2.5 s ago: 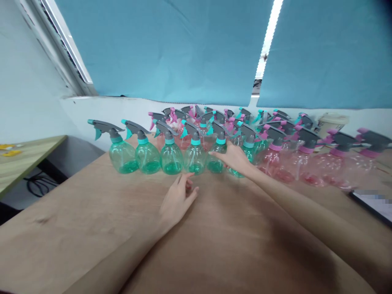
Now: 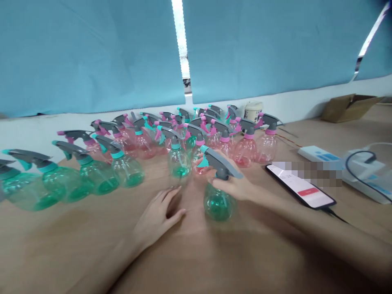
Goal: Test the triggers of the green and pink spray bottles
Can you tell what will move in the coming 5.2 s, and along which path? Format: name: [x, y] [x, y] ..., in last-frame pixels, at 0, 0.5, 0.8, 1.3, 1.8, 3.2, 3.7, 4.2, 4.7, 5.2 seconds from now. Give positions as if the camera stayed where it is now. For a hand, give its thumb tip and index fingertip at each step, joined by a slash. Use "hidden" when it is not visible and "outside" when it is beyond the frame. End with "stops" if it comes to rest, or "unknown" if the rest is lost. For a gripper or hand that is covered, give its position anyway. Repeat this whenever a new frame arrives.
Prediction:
left hand: [184, 209]/[183, 190] [182, 211]/[182, 193] [183, 211]/[180, 192] [179, 206]/[181, 194] [177, 206]/[180, 198] [183, 211]/[181, 198] stops
right hand: [215, 181]/[205, 164] [213, 180]/[207, 173] [212, 180]/[204, 170] [211, 180]/[200, 167] [210, 180]/[201, 170] [207, 179]/[198, 164] unknown

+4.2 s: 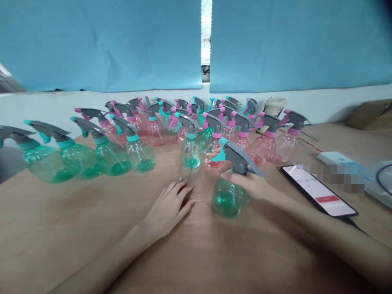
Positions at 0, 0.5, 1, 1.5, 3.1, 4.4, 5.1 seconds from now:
right hand: [224, 175]/[216, 160] [227, 174]/[221, 157] [225, 173]/[221, 159] [224, 173]/[219, 158] [226, 175]/[220, 159] [226, 175]/[222, 167] [224, 176]/[215, 160]

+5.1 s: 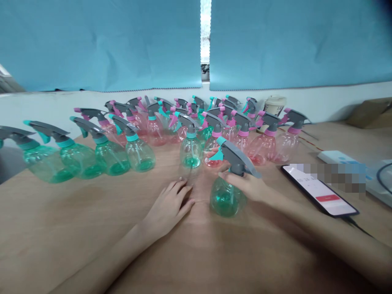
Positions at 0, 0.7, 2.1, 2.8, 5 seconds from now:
left hand: [194, 201]/[193, 187] [194, 200]/[192, 188] [194, 201]/[192, 188] [194, 200]/[193, 188] [199, 210]/[197, 185]
right hand: [224, 175]/[214, 159] [228, 178]/[221, 170] [222, 175]/[211, 151] [221, 173]/[214, 159] unknown

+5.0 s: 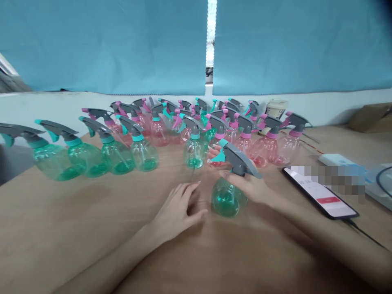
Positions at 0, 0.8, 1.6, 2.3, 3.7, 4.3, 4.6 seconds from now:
green spray bottle: hidden [169, 164] [169, 153] [169, 147] stops
green spray bottle: [195, 148] [195, 148] [195, 148] [195, 148] [194, 151] [209, 184] [238, 190]
left hand: [203, 210]/[201, 185] [179, 180]/[163, 160] [167, 179]/[162, 166] [180, 184]/[171, 167] [191, 198]/[181, 168] [217, 213]/[199, 169] [246, 225]/[236, 181]

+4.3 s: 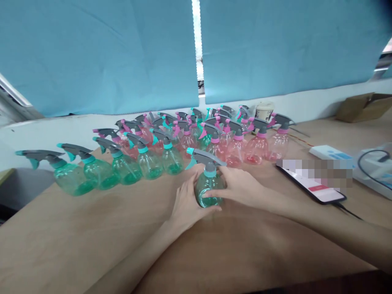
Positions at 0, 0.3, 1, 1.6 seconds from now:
green spray bottle: [209, 184] [239, 186] [242, 175] hidden
left hand: [219, 209]/[199, 172] [245, 217]/[233, 179] [213, 205]/[209, 178] [213, 210]/[210, 183]
right hand: [207, 196]/[217, 180] [239, 190]/[229, 166] [235, 167]/[224, 157] unknown

